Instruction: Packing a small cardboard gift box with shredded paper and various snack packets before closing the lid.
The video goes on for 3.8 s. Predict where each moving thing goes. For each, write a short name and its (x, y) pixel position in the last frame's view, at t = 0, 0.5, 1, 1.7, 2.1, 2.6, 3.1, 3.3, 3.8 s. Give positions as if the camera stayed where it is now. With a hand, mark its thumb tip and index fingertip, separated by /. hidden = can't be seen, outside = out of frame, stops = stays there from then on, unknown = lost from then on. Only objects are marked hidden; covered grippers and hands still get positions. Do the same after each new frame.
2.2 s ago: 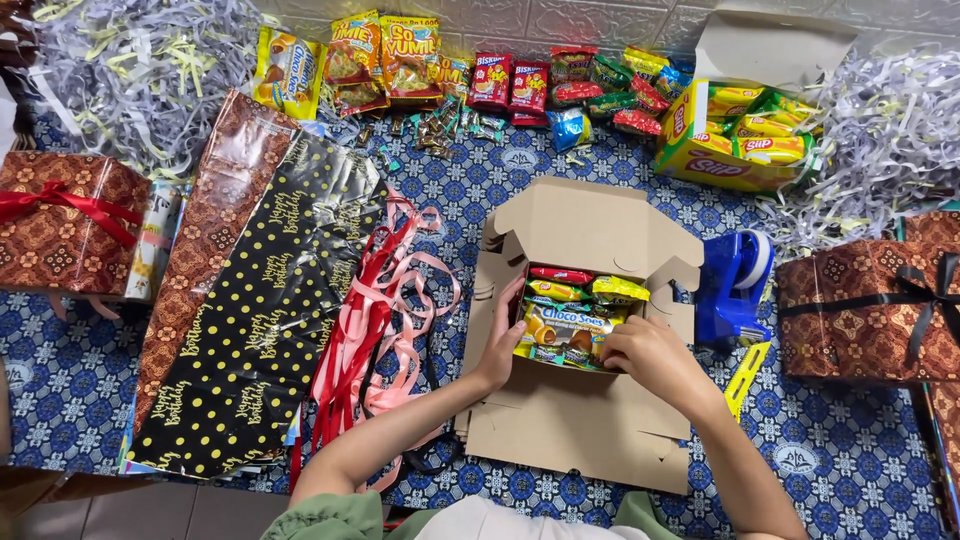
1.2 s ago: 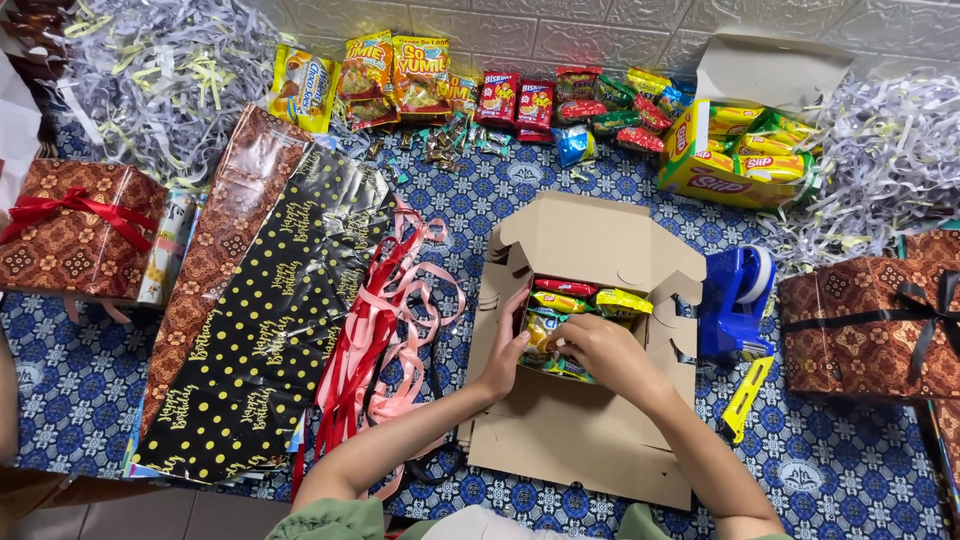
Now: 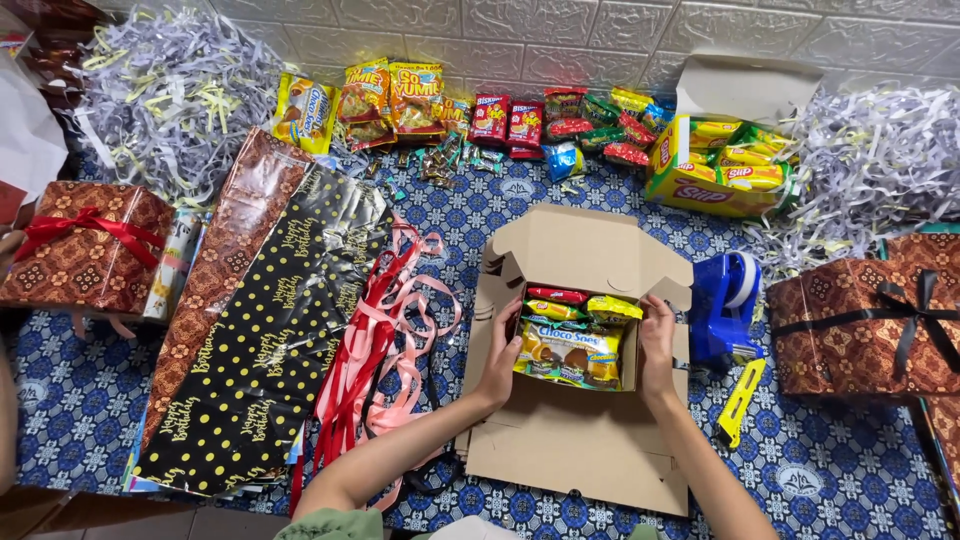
small cardboard gift box: (578, 333) (617, 297) (584, 283) (580, 275) (585, 266) stops
left hand: (520, 336)/(521, 302) (535, 342)/(533, 324) (539, 338)/(519, 301) (539, 317)/(526, 296) (552, 331)/(550, 314) (556, 345)/(556, 313) (556, 341)/(561, 304) (556, 340)/(562, 308) (554, 338)/(541, 312)
right hand: (648, 316)/(649, 298) (637, 314)/(690, 328) (660, 338)/(654, 316) (571, 338)/(593, 285) (580, 314)/(597, 275) (589, 302)/(612, 265) (584, 301)/(613, 264) (586, 300)/(614, 264) (584, 318)/(593, 273)

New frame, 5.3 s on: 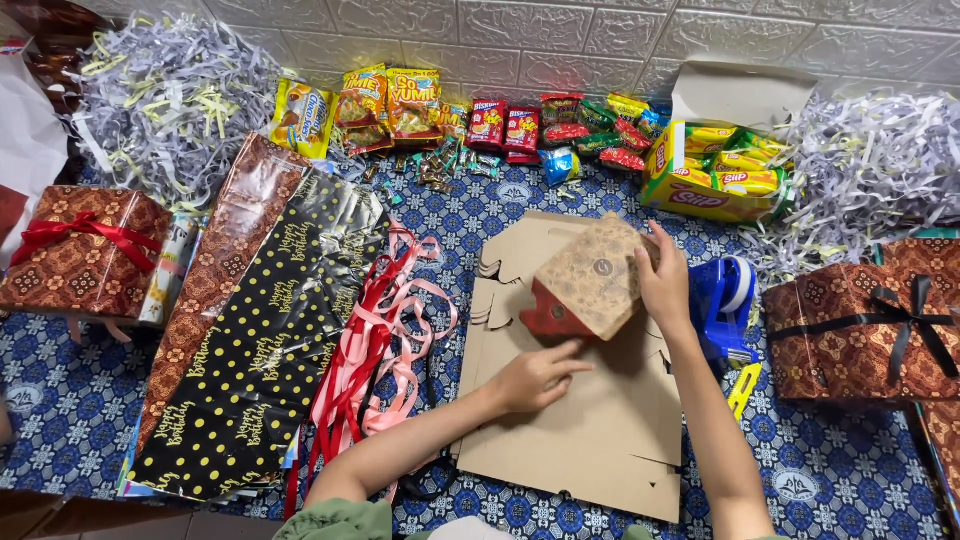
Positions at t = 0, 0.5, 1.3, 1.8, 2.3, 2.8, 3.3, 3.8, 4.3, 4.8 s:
left hand: (568, 379)/(590, 369) (540, 332)/(527, 297) (546, 347)/(544, 302) (550, 332)/(553, 303) (551, 331)/(551, 301) (547, 328)/(549, 301) (547, 328)/(549, 302) (549, 329)/(553, 305) (533, 325)/(535, 294) (552, 341)/(556, 345)
right hand: (638, 250)/(650, 222) (637, 291)/(660, 280) (575, 377)/(583, 371) (590, 344)/(604, 348) (598, 328)/(607, 334) (594, 329)/(609, 338) (593, 328)/(613, 335) (609, 309)/(626, 311) (591, 328)/(630, 297) (670, 239)/(655, 222)

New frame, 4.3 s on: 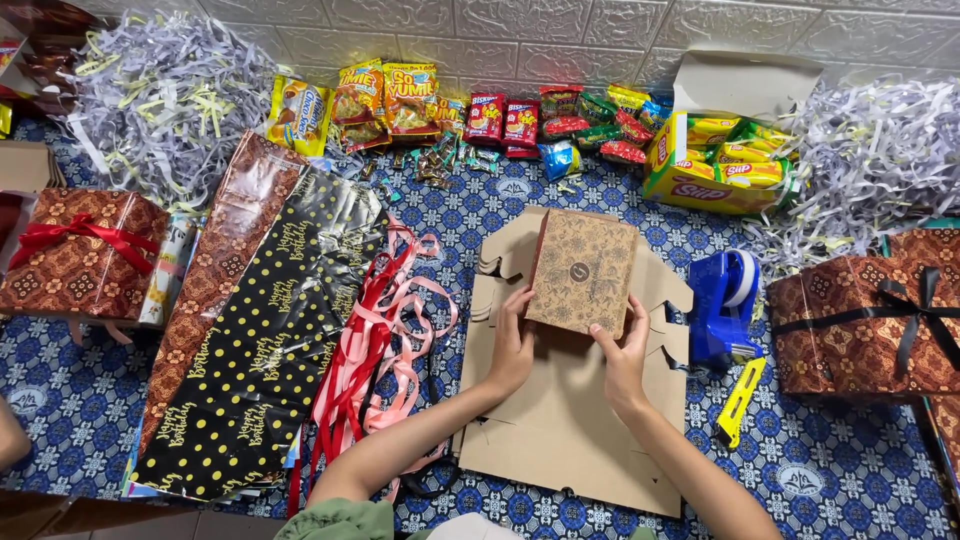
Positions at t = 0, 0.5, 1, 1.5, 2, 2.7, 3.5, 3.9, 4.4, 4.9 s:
small cardboard gift box: (582, 274) (585, 271) (576, 288) stops
left hand: (532, 323)/(533, 292) (551, 339)/(555, 343) (546, 342)/(529, 291) (531, 332)/(527, 291) (530, 333)/(516, 281) (531, 328)/(517, 279) (569, 349)/(567, 337) (603, 360)/(607, 350) (606, 355)/(616, 328) (581, 344)/(591, 290)
right hand: (590, 326)/(629, 294) (670, 234)/(655, 217) (647, 254)/(630, 259) (628, 299)/(641, 286) (554, 338)/(550, 300) (573, 325)/(536, 311) (632, 345)/(623, 317) (622, 346)/(619, 326) (620, 348)/(622, 328) (578, 338)/(590, 301)

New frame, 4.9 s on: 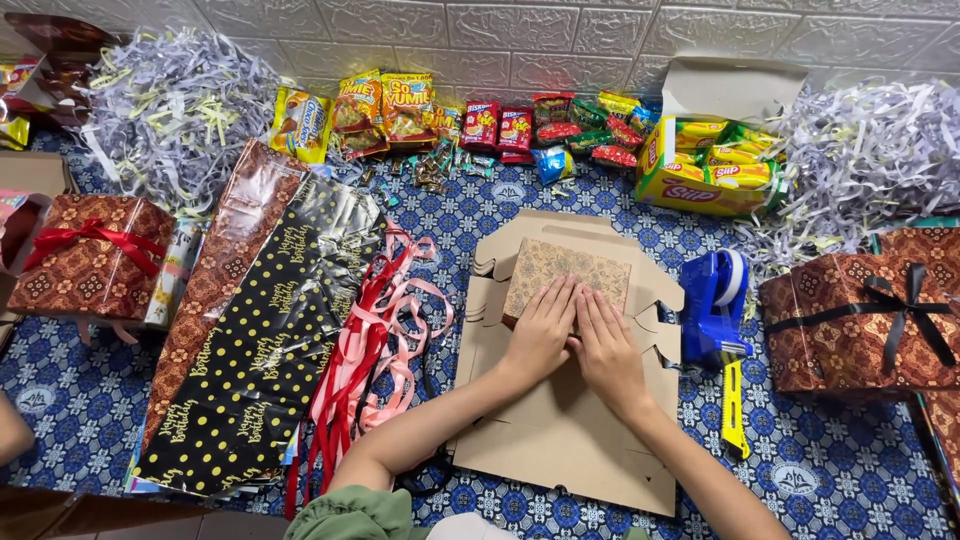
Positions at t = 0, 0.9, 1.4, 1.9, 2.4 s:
left hand: (571, 342)/(580, 289) (557, 292)/(551, 251) (554, 273)/(547, 239) (525, 267)/(517, 232) (522, 273)/(518, 239)
right hand: (566, 335)/(577, 298) (596, 298)/(607, 254) (586, 282)/(605, 249) (613, 285)/(639, 248) (615, 289)/(644, 260)

